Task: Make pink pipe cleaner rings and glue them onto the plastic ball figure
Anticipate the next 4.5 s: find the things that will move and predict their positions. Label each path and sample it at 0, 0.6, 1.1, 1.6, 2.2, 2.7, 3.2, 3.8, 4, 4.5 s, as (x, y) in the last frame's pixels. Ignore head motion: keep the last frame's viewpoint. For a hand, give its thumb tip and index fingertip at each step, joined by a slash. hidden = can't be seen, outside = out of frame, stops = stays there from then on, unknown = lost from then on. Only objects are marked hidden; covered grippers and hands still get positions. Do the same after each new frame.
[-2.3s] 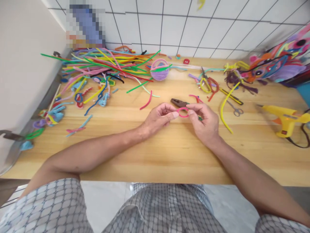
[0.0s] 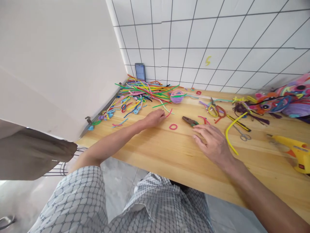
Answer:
short pink pipe cleaner piece: (169, 114) (207, 127) (207, 123) (200, 130) (198, 131) (196, 132) (197, 132) (197, 130) (196, 130) (197, 128)
left hand: (167, 118)/(163, 119) (199, 126)/(193, 126) (201, 118)/(198, 121) (199, 122)/(195, 126) (200, 127)/(196, 127) (200, 128)/(198, 129) (200, 128)/(197, 130) (198, 125)/(195, 127) stops
right hand: (194, 135)/(192, 133) (207, 127)/(203, 125) (211, 121)/(208, 122) (205, 126)/(208, 124) (202, 129)/(199, 128) (201, 129)/(198, 129) (200, 129)/(198, 130) (199, 129)/(200, 133) (199, 130)/(199, 134) (199, 125)/(198, 132)

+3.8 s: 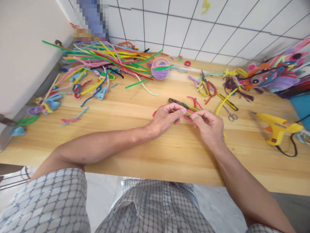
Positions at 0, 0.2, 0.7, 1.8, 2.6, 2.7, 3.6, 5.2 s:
short pink pipe cleaner piece: (187, 117) (187, 118) (189, 115) (191, 119) (191, 121) (191, 121) (193, 124) (193, 123)
left hand: (189, 110)/(185, 113) (188, 110)/(184, 113) (189, 108)/(183, 111) (195, 118)/(189, 117) (189, 113)/(186, 112) (189, 114)/(186, 112) (196, 119)/(189, 117) (190, 117)/(188, 116)
right hand: (190, 115)/(190, 120) (189, 116)/(190, 121) (192, 112)/(188, 119) (193, 115)/(194, 118) (193, 112)/(194, 115) (193, 112)/(193, 114) (193, 110)/(190, 112) unknown

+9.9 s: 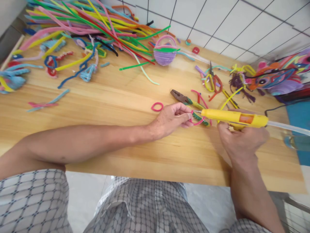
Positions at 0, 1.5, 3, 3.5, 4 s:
yellow hot glue gun: (236, 119) (235, 120) (251, 113) outside (296, 118)
left hand: (194, 115)/(190, 114) (196, 115)/(190, 114) (196, 116)/(188, 115) (201, 120)/(189, 116) (201, 119)/(189, 115)
right hand: (224, 119)/(226, 113) (221, 119)/(224, 116) (220, 113)/(225, 120) (245, 115)/(248, 122) (261, 116)/(262, 120)

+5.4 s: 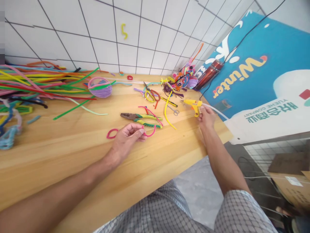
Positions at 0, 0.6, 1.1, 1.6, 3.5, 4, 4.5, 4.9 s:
right hand: (199, 104)/(202, 107) (215, 122)/(219, 126) (265, 164)/(268, 174) (211, 165)/(218, 176) unknown

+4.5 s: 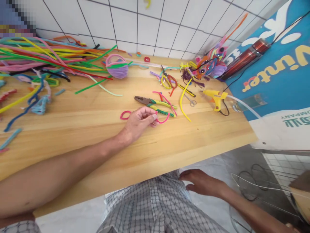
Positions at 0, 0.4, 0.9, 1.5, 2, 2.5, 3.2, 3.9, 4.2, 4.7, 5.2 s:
short pink pipe cleaner piece: (163, 121) (161, 119) (159, 116) (157, 115) (157, 115) (157, 115) (158, 116) stops
right hand: (183, 190)/(179, 184) (181, 129)/(180, 127) (158, 109)/(163, 108) (158, 111)/(157, 110) (158, 111)/(156, 110) (158, 111)/(157, 111) (159, 111)/(157, 112) stops

